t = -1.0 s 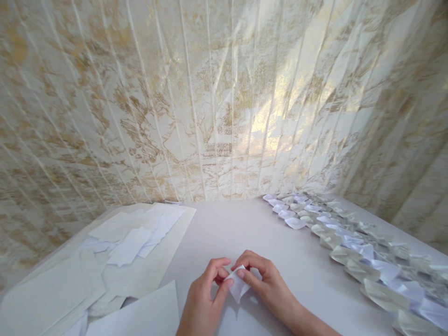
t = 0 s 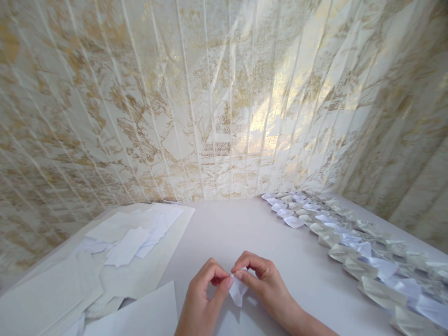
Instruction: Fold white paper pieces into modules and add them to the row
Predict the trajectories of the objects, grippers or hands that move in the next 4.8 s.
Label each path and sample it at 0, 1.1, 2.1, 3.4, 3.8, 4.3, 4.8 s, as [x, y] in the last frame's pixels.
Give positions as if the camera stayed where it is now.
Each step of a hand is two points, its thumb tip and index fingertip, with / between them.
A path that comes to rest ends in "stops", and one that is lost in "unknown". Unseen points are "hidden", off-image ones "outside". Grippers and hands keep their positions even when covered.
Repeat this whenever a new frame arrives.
small folded white paper piece: [238, 287] [232, 275] [240, 281] [235, 279] [231, 275] [234, 262] [231, 260]
left hand: [230, 275]/[226, 292] [228, 269]/[226, 286] [231, 273]/[232, 267] [232, 273]/[231, 292] [229, 266]/[222, 287] [226, 263]/[232, 272] [223, 262]/[225, 253]
right hand: [235, 271]/[235, 280] [230, 273]/[233, 273] [240, 278]/[244, 282] [230, 276]/[237, 283] [238, 261]/[243, 278] [242, 254]/[243, 265] [239, 267]/[235, 260]

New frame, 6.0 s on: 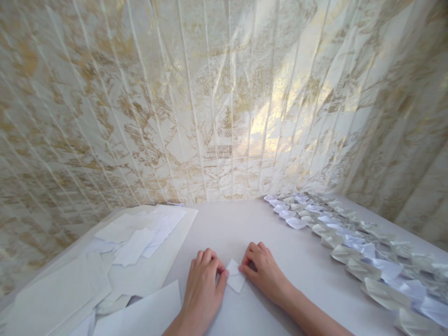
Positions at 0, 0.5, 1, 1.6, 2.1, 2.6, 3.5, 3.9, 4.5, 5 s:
small folded white paper piece: [235, 276] [235, 276] [235, 276] [234, 261] [236, 268] [235, 268] [234, 267] [237, 269] [233, 267] [235, 275]
left hand: [222, 271]/[224, 277] [222, 269]/[224, 276] [222, 271]/[230, 256] [227, 265]/[226, 267] [224, 277]/[229, 283] [226, 267]/[227, 275] [223, 272]/[233, 265] [224, 272]/[233, 267] [230, 269]/[233, 270] [232, 268]/[236, 276]
right hand: [242, 265]/[244, 271] [242, 266]/[242, 268] [252, 270]/[241, 261] [239, 267]/[239, 271] [247, 274]/[240, 275] [242, 265]/[247, 271] [240, 269]/[235, 261] [256, 271]/[241, 261] [240, 275]/[232, 268] [239, 280]/[237, 269]

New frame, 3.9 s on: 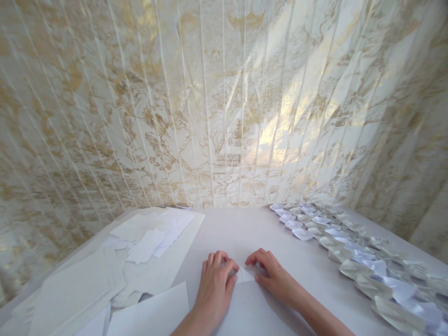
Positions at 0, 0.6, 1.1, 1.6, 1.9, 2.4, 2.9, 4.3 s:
small folded white paper piece: [244, 275] [240, 273] [241, 281] [241, 280] [241, 286] [241, 286] [245, 290] [245, 290]
left hand: [230, 277]/[240, 273] [237, 274]/[239, 276] [239, 274]/[242, 283] [231, 276]/[242, 276] [229, 282]/[240, 286] [232, 298]/[243, 296] [237, 291]/[240, 299] [234, 289]/[245, 279]
right hand: [263, 280]/[247, 268] [246, 281]/[239, 274] [245, 287]/[243, 275] [252, 285]/[241, 272] [257, 287]/[245, 285] [253, 299]/[239, 299] [252, 294]/[244, 297] [254, 287]/[245, 282]

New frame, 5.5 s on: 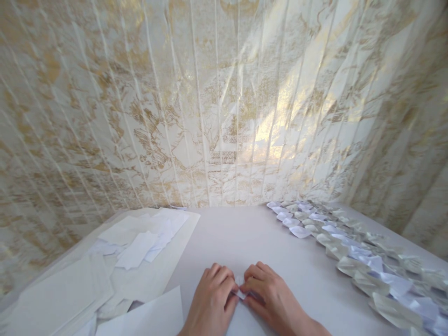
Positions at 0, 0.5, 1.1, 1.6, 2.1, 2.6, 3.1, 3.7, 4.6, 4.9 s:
small folded white paper piece: [239, 291] [239, 282] [239, 281] [238, 282] [239, 285] [240, 286] [240, 284] stops
left hand: [230, 296]/[239, 298] [232, 283]/[232, 287] [230, 285]/[233, 277] [229, 291]/[238, 282] [234, 289]/[238, 290] [232, 285]/[238, 293] [233, 282]/[237, 292] [219, 283]/[230, 280] [223, 285]/[230, 275] [223, 279]/[229, 279]
right hand: [246, 296]/[242, 298] [245, 280]/[247, 285] [255, 284]/[246, 276] [248, 279]/[244, 280] [246, 288]/[242, 290] [246, 286]/[245, 292] [247, 286]/[244, 293] [251, 279]/[247, 284] [254, 287]/[247, 283] [257, 285]/[247, 276]

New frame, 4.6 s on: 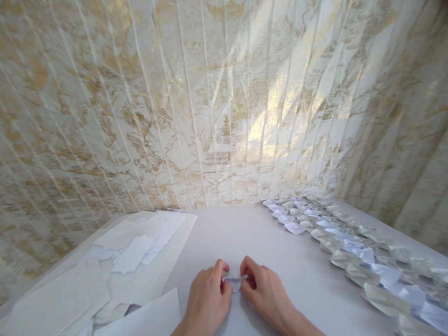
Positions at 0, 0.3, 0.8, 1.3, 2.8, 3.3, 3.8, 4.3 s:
left hand: [220, 284]/[227, 274] [219, 279]/[225, 279] [219, 279]/[230, 275] [221, 281]/[230, 281] [222, 283]/[228, 282] [229, 283]/[235, 285] [226, 281]/[231, 292] [222, 279]/[229, 274]
right hand: [250, 284]/[243, 281] [253, 283]/[243, 274] [250, 272]/[240, 263] [248, 274]/[236, 265] [245, 286]/[237, 280] [243, 281]/[229, 274] [249, 282]/[234, 271] [239, 284]/[234, 289]

